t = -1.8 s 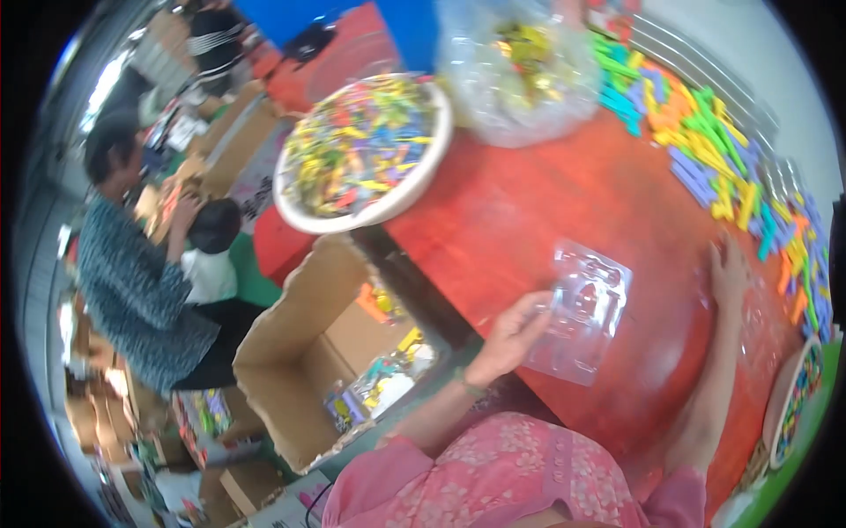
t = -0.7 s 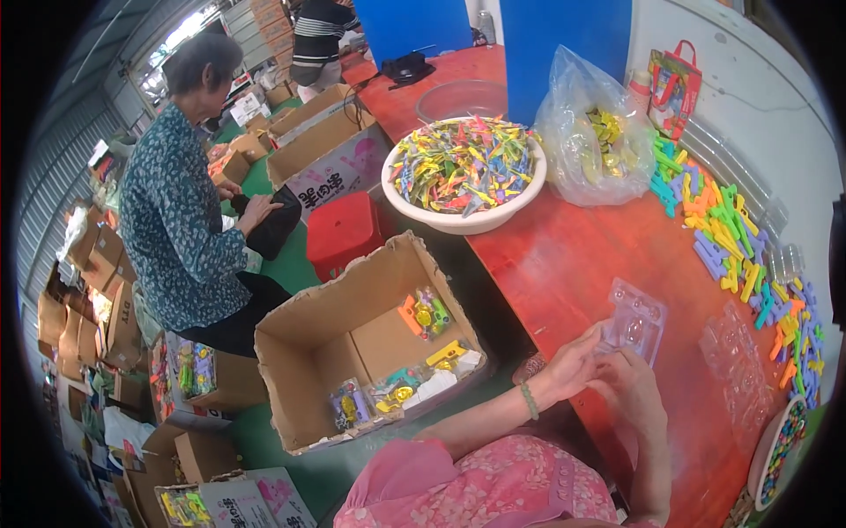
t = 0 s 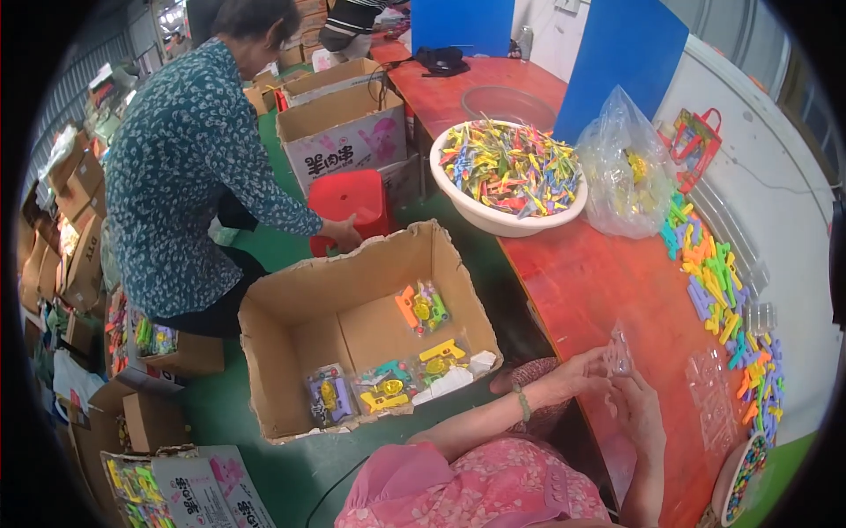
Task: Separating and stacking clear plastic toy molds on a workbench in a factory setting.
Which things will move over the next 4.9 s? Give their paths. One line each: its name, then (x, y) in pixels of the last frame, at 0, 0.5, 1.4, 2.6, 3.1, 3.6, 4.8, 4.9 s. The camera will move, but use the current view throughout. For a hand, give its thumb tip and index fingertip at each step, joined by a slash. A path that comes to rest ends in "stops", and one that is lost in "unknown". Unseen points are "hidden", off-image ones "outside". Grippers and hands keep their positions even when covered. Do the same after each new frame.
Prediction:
clear plastic toy mold: (619, 354) (621, 349) (654, 365) (655, 382) (660, 366) (655, 367) (619, 335) (624, 306)
clear plastic toy mold: hidden hidden hidden hidden (660, 378) (657, 383) (637, 409) (654, 430)
left hand: (609, 383)/(621, 348) (596, 382)/(611, 352) (619, 384)/(627, 364) (628, 418)/(644, 389) (618, 411)/(638, 388) (619, 371)/(624, 365) (611, 296)/(605, 297) (603, 283)/(596, 284)
right hand: (613, 392)/(614, 383) (597, 399)/(603, 387) (622, 403)/(625, 397) (646, 409)/(642, 402) (630, 407)/(636, 403) (624, 404)/(634, 401) (660, 439)/(661, 448) (674, 454)/(673, 462)

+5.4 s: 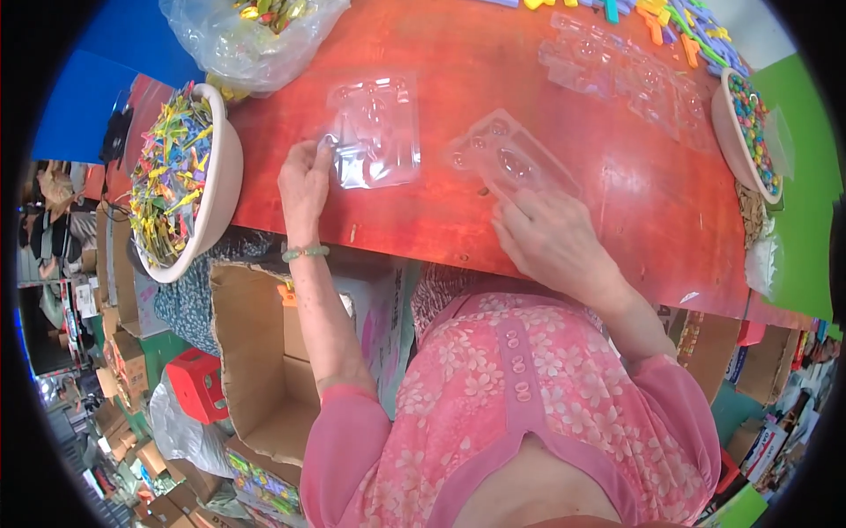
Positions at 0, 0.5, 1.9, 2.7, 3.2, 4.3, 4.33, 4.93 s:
clear plastic toy mold: (374, 131) (373, 117) (422, 43) (438, 35) (422, 38) stops
clear plastic toy mold: (513, 165) (503, 181) (509, 48) (508, 34) (503, 44) stops
left hand: (327, 146)/(322, 150) (394, 148)/(381, 120) (439, 61)/(439, 38) (456, 52)/(449, 29) (411, 76)/(407, 59) (397, 87)/(386, 61) (400, 83)/(389, 57) (427, 57)/(426, 45)
right hand: (500, 229)/(515, 222) (509, 199)/(487, 165) (493, 47)/(503, 30) (509, 47)/(511, 31) (573, 26)/(581, 15) outside outside outside

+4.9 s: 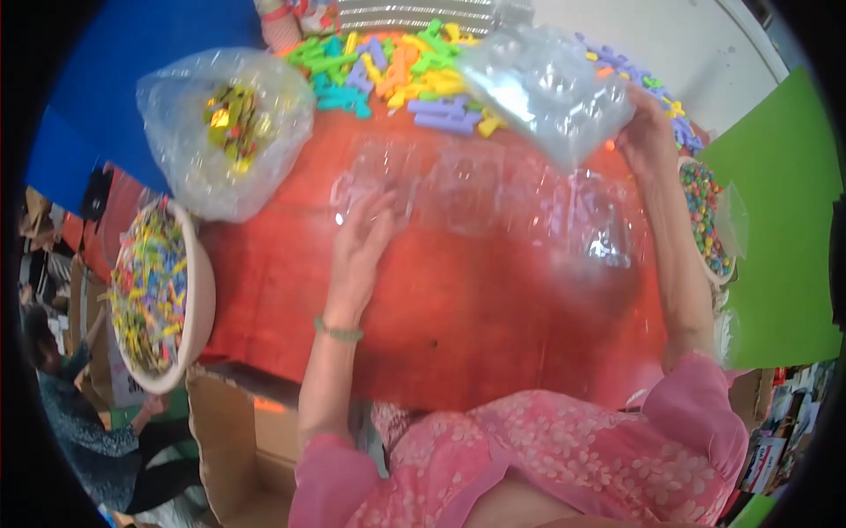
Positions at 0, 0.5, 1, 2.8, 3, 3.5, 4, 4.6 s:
stack of clear plastic molds: (545, 92) (397, 321) (386, 352) (419, 348) (420, 331) (437, 321) (434, 321) (480, 317)
clear plastic toy mold: hidden hidden hidden hidden hidden (522, 376) (614, 345) (740, 275)
left hand: (382, 215)/(383, 191) (362, 349)/(331, 310) (370, 371)/(320, 334) (415, 365)/(369, 314) (422, 357)/(378, 320) (422, 335)/(390, 304) (502, 387)/(481, 326) (531, 396)/(519, 340)
right hand: (629, 92)/(610, 80) (488, 306)/(466, 287) (431, 391)/(436, 361) (461, 367)/(470, 372) (452, 362)/(459, 364) (517, 283)/(510, 275) (517, 325)/(516, 345) (801, 334)/(787, 352)

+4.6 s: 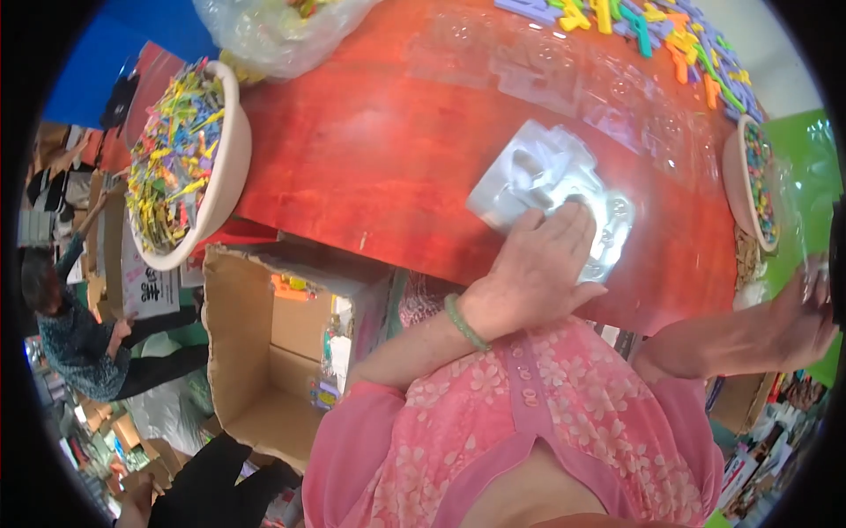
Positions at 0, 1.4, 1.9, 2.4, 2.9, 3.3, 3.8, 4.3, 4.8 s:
stack of clear plastic molds: (553, 198) (550, 215) (550, 215) (550, 215) (550, 215) (550, 215) (550, 215) (550, 215) (535, 209)
clear plastic toy mold: (800, 218) (384, 90) (364, 56) (362, 52) (352, 49) (362, 48) (362, 48) (393, 32) (372, 39)
clear plastic bag of gold medals: (284, 29) (284, 29) (284, 29) outside outside outside (269, 9) (281, 8) (281, 8)
left hand: (596, 294)/(594, 226) (354, 97)/(366, 96) (332, 68)/(318, 75) (297, 25)/(292, 19) (276, 13)/(263, 15) (341, 11)/outside (330, 23)/(324, 3) (372, 31)/(366, 23) (491, 225)/(487, 173)

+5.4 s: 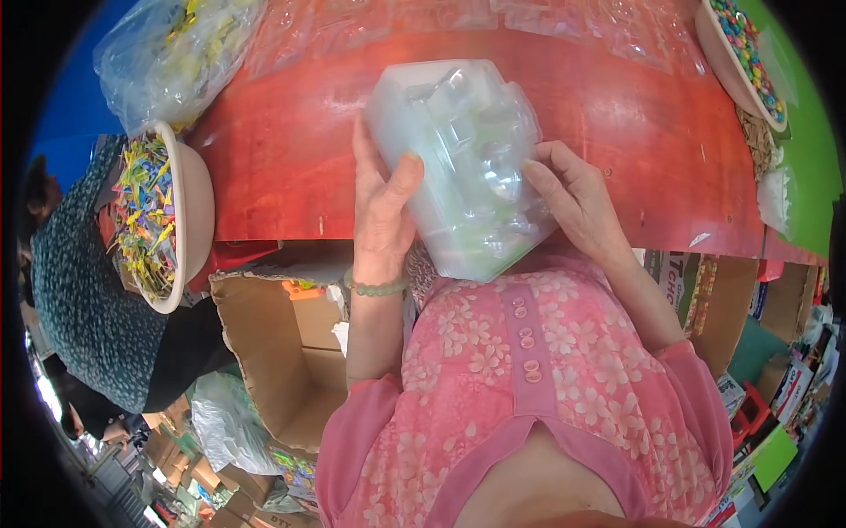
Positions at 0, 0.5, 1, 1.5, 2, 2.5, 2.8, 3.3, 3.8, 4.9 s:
stack of clear plastic molds: (460, 165) (469, 165) (401, 152) (435, 163) (498, 164) (498, 154) (543, 159) (545, 130) (505, 124) (483, 153)
smaller stack of clear plastic molds: hidden hidden hidden hidden hidden hidden (460, 143) (369, 139) (359, 80) outside
left hand: (411, 154)/(379, 109) (463, 181)/(404, 125) (310, 232)/(301, 172) (477, 277)/(384, 163) (522, 267)/(459, 151) (527, 273)/(524, 152) (504, 261)/(498, 170) (315, 202)/(294, 151) (300, 163)/(265, 110) (463, 184)/(396, 141)
right hand: (528, 170)/(527, 165) (440, 176)/(471, 131) (481, 223)/(457, 213) (488, 262)/(488, 218) (522, 243)/(564, 128) (524, 257)/(540, 151) (546, 266)/(573, 159) (531, 236)/(543, 145) (438, 145)/(431, 58) outside

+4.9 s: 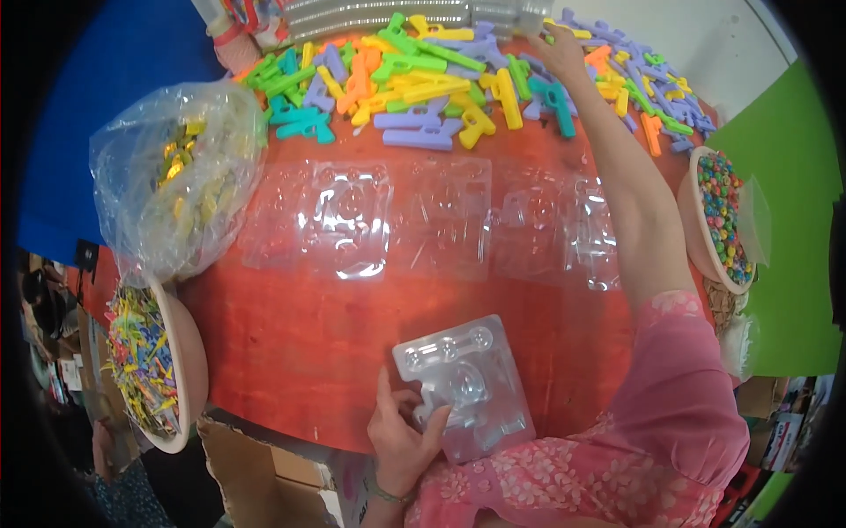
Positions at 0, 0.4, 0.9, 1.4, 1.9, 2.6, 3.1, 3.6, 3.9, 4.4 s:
stack of clear plastic molds: (463, 385) (464, 379) (424, 386) (420, 425) (415, 424) (353, 467) (323, 480) (337, 474) (337, 478) (347, 498)
smaller stack of clear plastic molds: (531, 18) (536, 25) (543, 35) (551, 46) (551, 46) (551, 46) (551, 46) (551, 46) hidden hidden
clear plastic toy mold: hidden hidden hidden hidden hidden (420, 349) (250, 335) (246, 308) (237, 320) (242, 322)
left hand: (443, 409)/(387, 370) (440, 389)/(395, 350) (390, 393)/(396, 366) (426, 506)/(367, 391) (453, 497)/(377, 438) (334, 506)/(305, 447) (297, 519)/(281, 473) (308, 518)/(298, 470) (304, 513)/(294, 462) outside/(309, 466)
right hand: (527, 35)/(545, 23) (573, 137)/(587, 145) (482, 456)/(483, 442) (464, 486)/(458, 472) (462, 487)/(455, 478) (536, 313)/(511, 329) (256, 379)/(259, 371) (237, 373)/(242, 360) (246, 374)/(247, 353) (272, 354)/(265, 331)

